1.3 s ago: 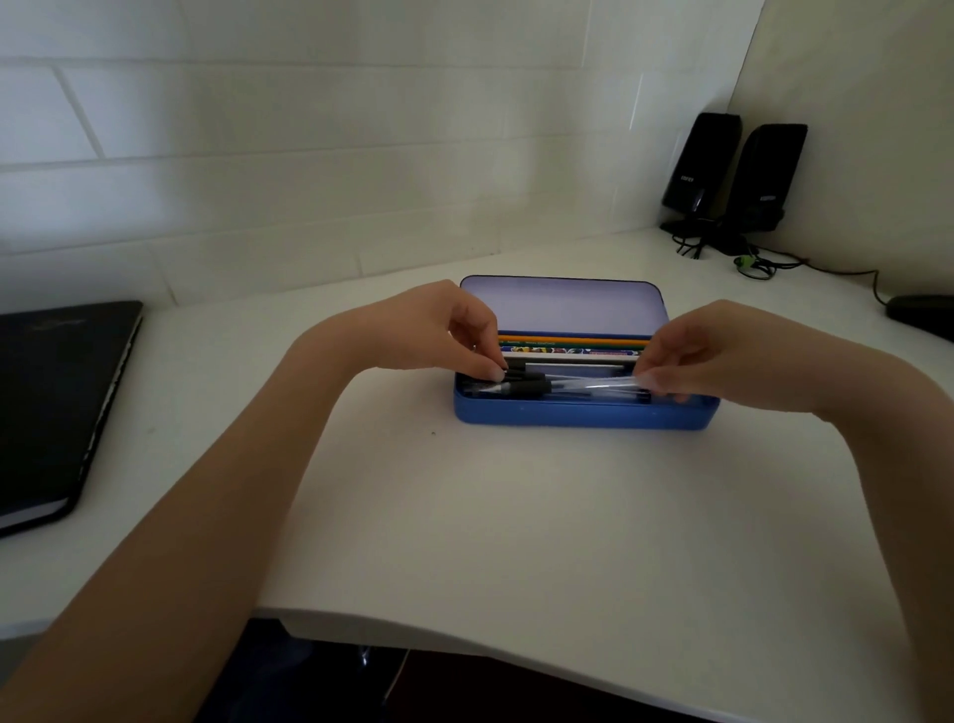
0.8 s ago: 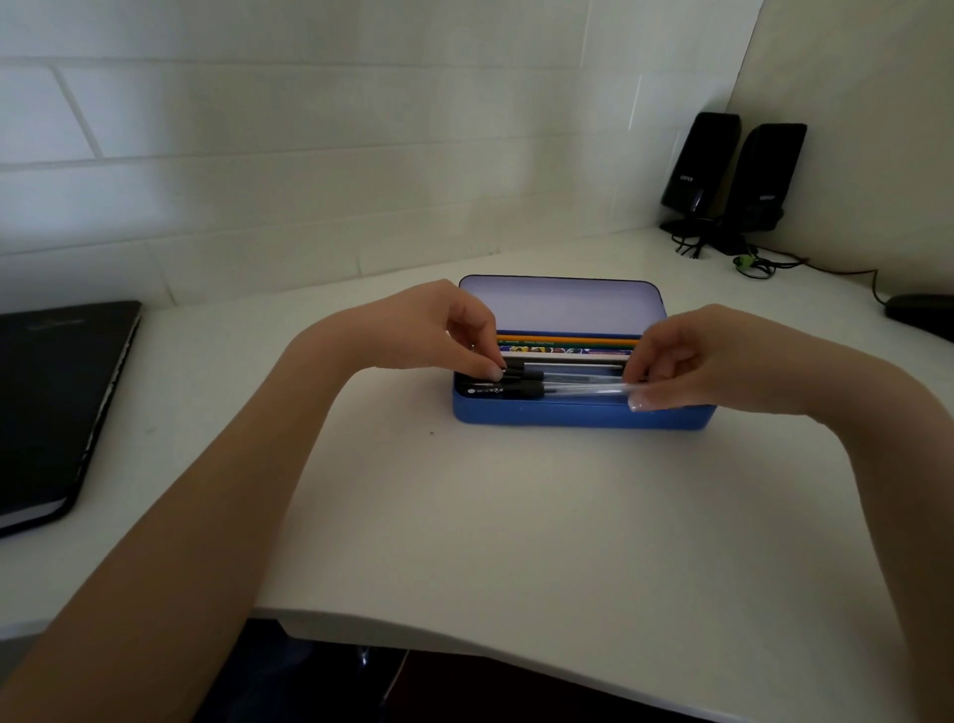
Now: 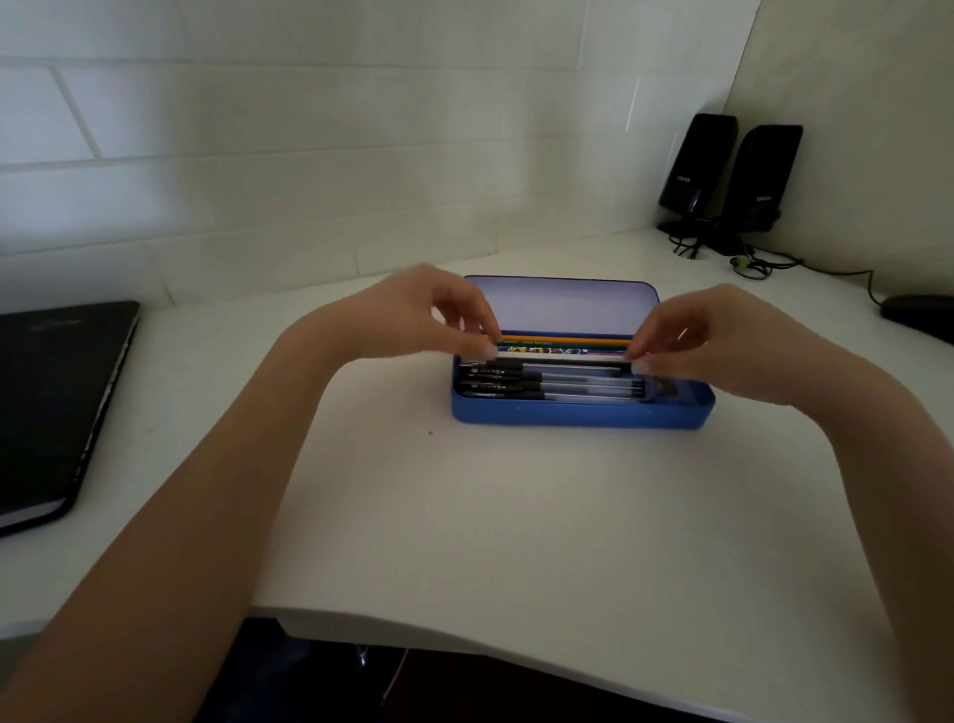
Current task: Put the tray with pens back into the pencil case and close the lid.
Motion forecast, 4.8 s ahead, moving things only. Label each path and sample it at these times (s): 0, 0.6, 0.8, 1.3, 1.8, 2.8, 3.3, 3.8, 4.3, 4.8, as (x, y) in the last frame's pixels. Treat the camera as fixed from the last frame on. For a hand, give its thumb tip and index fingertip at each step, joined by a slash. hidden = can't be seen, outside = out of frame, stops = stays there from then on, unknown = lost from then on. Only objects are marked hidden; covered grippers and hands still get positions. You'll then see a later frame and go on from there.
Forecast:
left hand: (496, 353)/(499, 341) (502, 389)/(504, 291) (491, 376)/(504, 302) (493, 381)/(504, 313) (471, 357)/(486, 310) (480, 334)/(467, 291) (474, 313)/(480, 288) (457, 260)/(476, 256) (527, 319)/(532, 321) (516, 335)/(521, 317)
right hand: (628, 366)/(627, 362) (632, 343)/(633, 317) (645, 335)/(631, 335) (643, 333)/(635, 311) (636, 376)/(618, 313) (658, 333)/(667, 321) (662, 306)/(662, 341) (691, 264)/(658, 276) (636, 297)/(613, 319) (609, 336)/(596, 321)

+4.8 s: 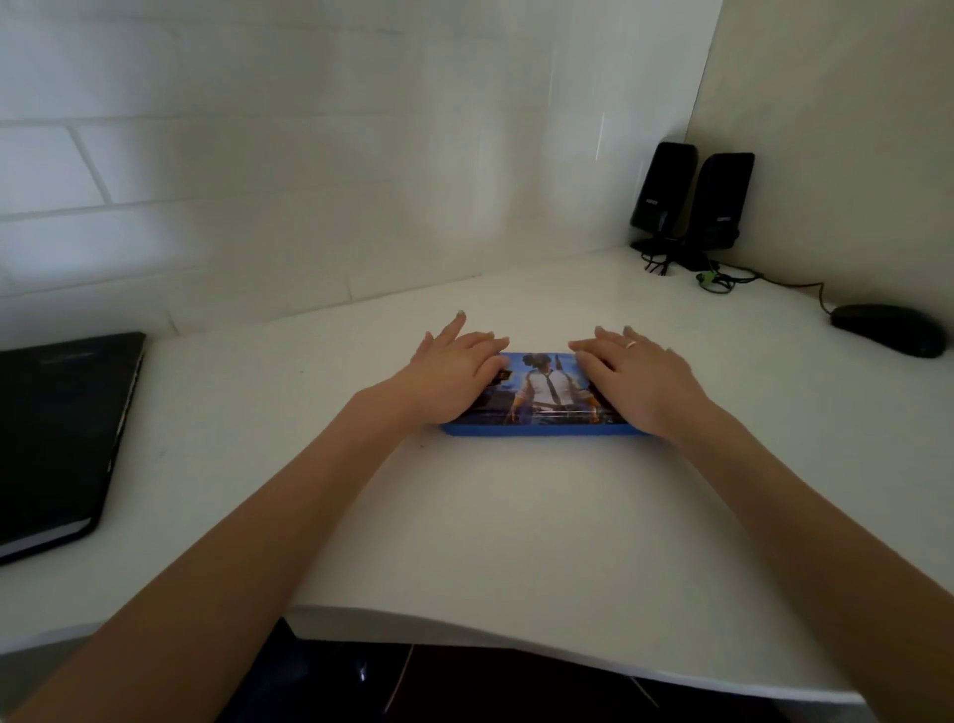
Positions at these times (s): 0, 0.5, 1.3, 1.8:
blue pencil case with picture lid: (547, 395) (530, 393) (252, 334) (248, 332)
left hand: (498, 353)/(503, 336) (552, 433)/(560, 371) (286, 341)/(247, 300) (286, 341)/(240, 303)
right hand: (582, 352)/(572, 338) (576, 395)/(592, 360) (296, 337)/(269, 305) (311, 321)/(273, 292)

